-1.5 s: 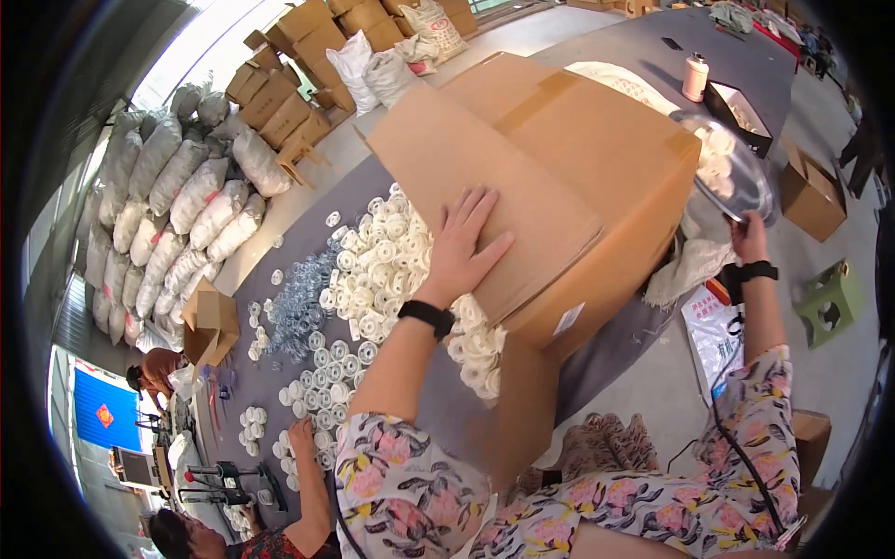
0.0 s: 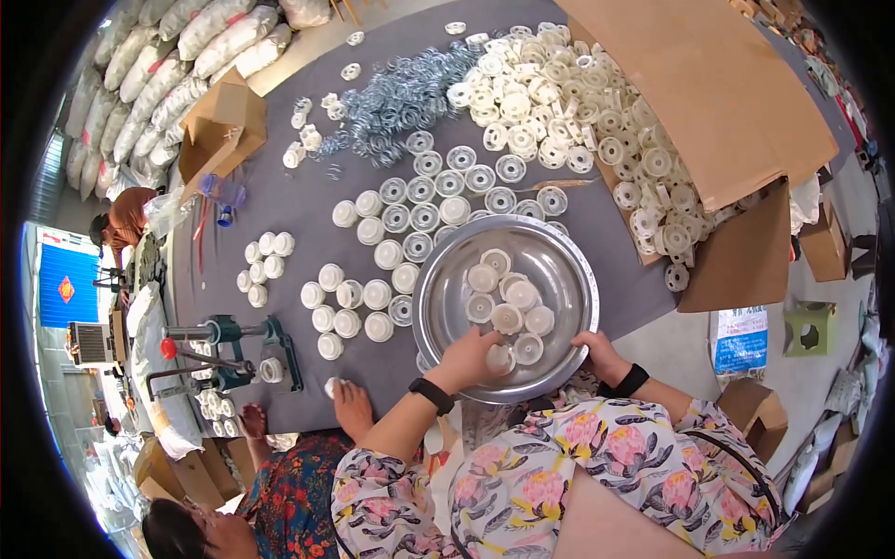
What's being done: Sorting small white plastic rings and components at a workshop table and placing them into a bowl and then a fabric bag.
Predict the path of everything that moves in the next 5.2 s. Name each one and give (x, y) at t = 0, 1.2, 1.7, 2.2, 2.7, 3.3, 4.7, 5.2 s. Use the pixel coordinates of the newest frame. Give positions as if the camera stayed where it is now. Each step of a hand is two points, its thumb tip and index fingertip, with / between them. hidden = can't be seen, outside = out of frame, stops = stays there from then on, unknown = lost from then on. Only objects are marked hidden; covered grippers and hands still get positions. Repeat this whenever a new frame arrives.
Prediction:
steel bowl: (506, 307) (540, 287) (541, 287) (549, 280) (538, 287) (535, 280) (559, 253) (550, 266)
white plastic cap: (499, 359) (429, 326) (417, 333) (429, 331) stops
white plastic cap: (480, 307) (480, 307) (480, 307) (480, 307) (480, 307) (413, 367) (459, 337) (461, 332)
left hand: (499, 370)/(500, 344) (441, 319)/(424, 301) (435, 337)/(418, 317) (435, 337)/(417, 321) (453, 322)/(445, 310) (428, 367)/(406, 361) (472, 344)/(457, 335) (474, 341)/(459, 328)
right hand: (574, 339)/(562, 329) (603, 330)/(596, 314) (608, 328)/(600, 313) (615, 323)/(607, 309) (606, 326)/(599, 311) (605, 311)/(596, 300) (628, 289)/(618, 283) (620, 300)/(609, 287)

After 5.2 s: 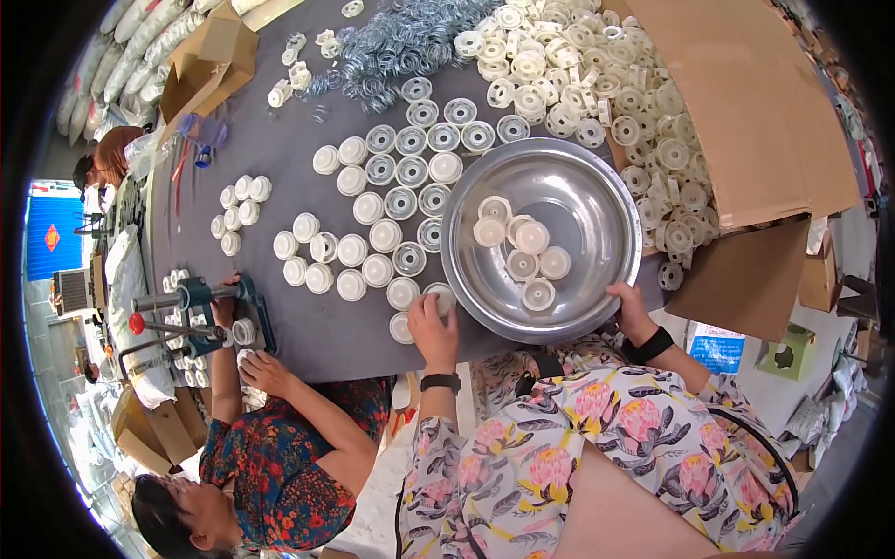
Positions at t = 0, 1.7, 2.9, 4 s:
steel bowl: (541, 240) (570, 228) (586, 231) (580, 240)
white plastic cap: (522, 264) (472, 290) hidden hidden
white plastic cap: (537, 293) (537, 293) (509, 273) hidden
white plastic cap: (489, 231) (489, 231) (489, 231) (533, 249)
left hand: (451, 310)/(436, 295) (475, 310)/(470, 289) (498, 286)/(487, 274) (513, 268)/(499, 242)
right hand: (611, 289)/(600, 273) (633, 283)/(629, 267) (640, 291)/(633, 276) (637, 298)/(633, 282)

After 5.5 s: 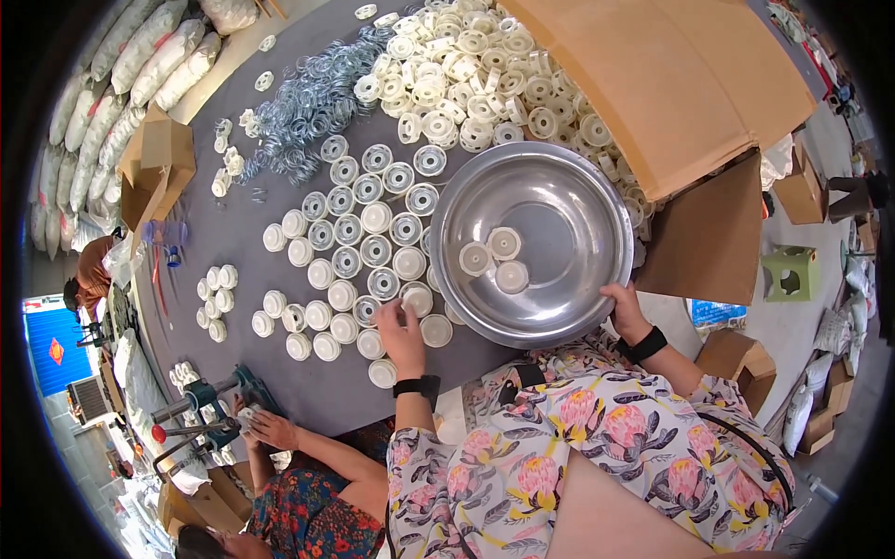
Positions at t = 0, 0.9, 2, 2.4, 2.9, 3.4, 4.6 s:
steel bowl: (531, 245) (531, 247) (514, 250) (512, 250) (513, 253) (492, 266) (506, 252)
white plastic cap: (475, 259) (475, 259) (344, 327) (344, 328) hidden hidden hidden
white plastic cap: (503, 243) (503, 243) (503, 243) (503, 243) (503, 243) (464, 278) (385, 287)
left hand: (411, 308)/(398, 301) (424, 308)/(404, 294) (360, 325)/(350, 318) (386, 333)/(367, 311) (379, 319)/(355, 306) (484, 285)/(460, 255) (480, 302)/(468, 275)
right hand: (604, 288)/(597, 271) (603, 289)/(597, 271) (592, 287)/(584, 269) (591, 289)/(585, 272) (593, 291)/(586, 273) (573, 302)/(564, 286) (575, 294)/(568, 281)

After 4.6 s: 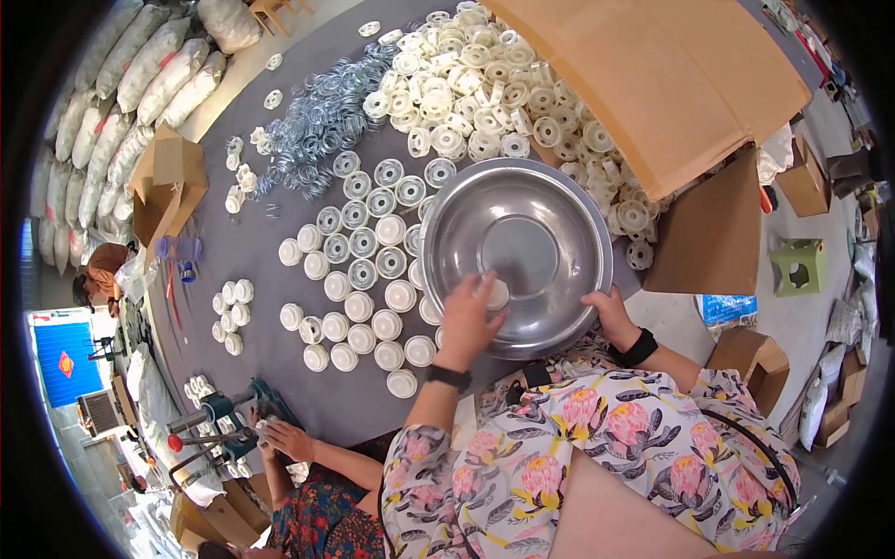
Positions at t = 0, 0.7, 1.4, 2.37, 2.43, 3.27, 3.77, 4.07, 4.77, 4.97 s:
steel bowl: (516, 259) (555, 262) (800, 220) (737, 193) (737, 193) (701, 87) hidden hidden hidden hidden
white woven sack: hidden hidden (755, 105) (755, 105) (755, 105) (787, 93) (789, 66) (767, 78) (758, 64) (753, 56)
white plastic cap: (495, 293) (399, 252) hidden hidden hidden hidden hidden hidden hidden hidden
left hand: (492, 307)/(480, 282) (397, 262)/(383, 241) (419, 215)/(401, 205) (757, 188)/(759, 165) (731, 160)/(734, 140) (793, 43)/(779, 38) (802, 71)/(789, 48) (842, 166)/(839, 155) (837, 139)/(834, 126) (826, 122)/(819, 107)
right hand: (584, 297)/(577, 284) (619, 330)/(618, 307) (793, 297)/(789, 289) (748, 231)/(740, 232) (746, 229)/(739, 231) (714, 88)/(710, 83) (707, 37)/(706, 32) (697, 2)/outside (664, 8)/(656, 1) (661, 14)/(652, 8)

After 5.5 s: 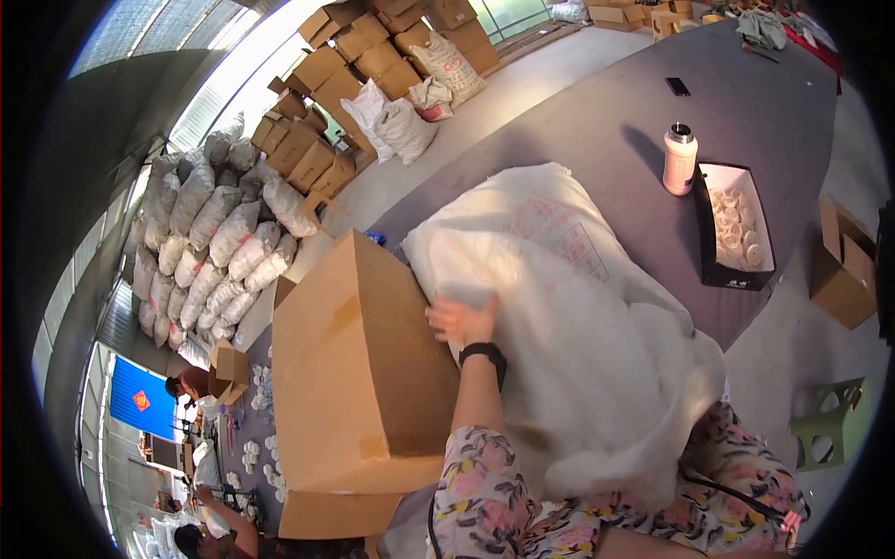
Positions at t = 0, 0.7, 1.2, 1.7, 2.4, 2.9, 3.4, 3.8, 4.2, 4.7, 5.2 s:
steel bowl: hidden hidden hidden (610, 464) (631, 485) (668, 510) (686, 552) outside (696, 558) (701, 547) (678, 554)
white woven sack: (566, 321) (588, 317) (571, 326) (579, 354) (619, 397) (585, 377) (561, 434) stops
left hand: (488, 295)/(436, 297) (519, 290)/(519, 282) (651, 461)/(672, 420) (555, 470)/(555, 456) (545, 485)/(543, 475) (500, 461)/(502, 461) (503, 515)/(503, 505) (438, 543)/(441, 539) outside (545, 533)/(544, 508) (583, 499)/(598, 465)
right hand: (499, 301)/(495, 293) (560, 302)/(555, 297) (589, 353)/(582, 348) (652, 453)/(646, 447) (680, 493)/(679, 496) (719, 529)/(712, 527) outside outside outside outside outside

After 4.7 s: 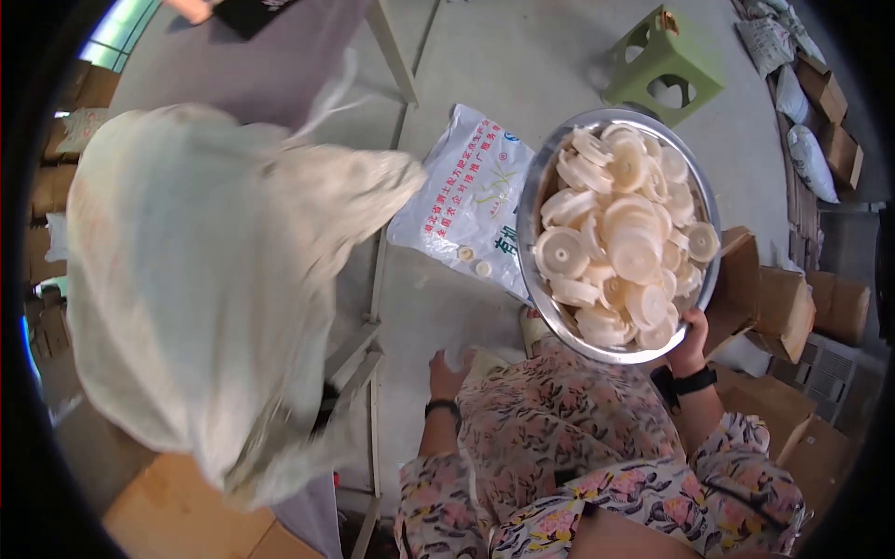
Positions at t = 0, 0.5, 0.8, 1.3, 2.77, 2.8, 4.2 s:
steel bowl: (618, 235) (603, 263) (604, 267) (609, 250) (524, 480) (519, 482) (391, 446)
left hand: (467, 367)/(438, 350) (460, 307)/(432, 268) (468, 310)/(443, 284) (479, 354)/(446, 332) (557, 525)/(520, 543) (549, 527)/(513, 545) (321, 520)/(313, 522)
right hand: (684, 309)/(667, 281) (674, 340)/(654, 312) (672, 342)/(651, 317) (676, 323)/(657, 292) (540, 442)/(542, 440) (534, 445)/(536, 444) (440, 456)/(443, 453)

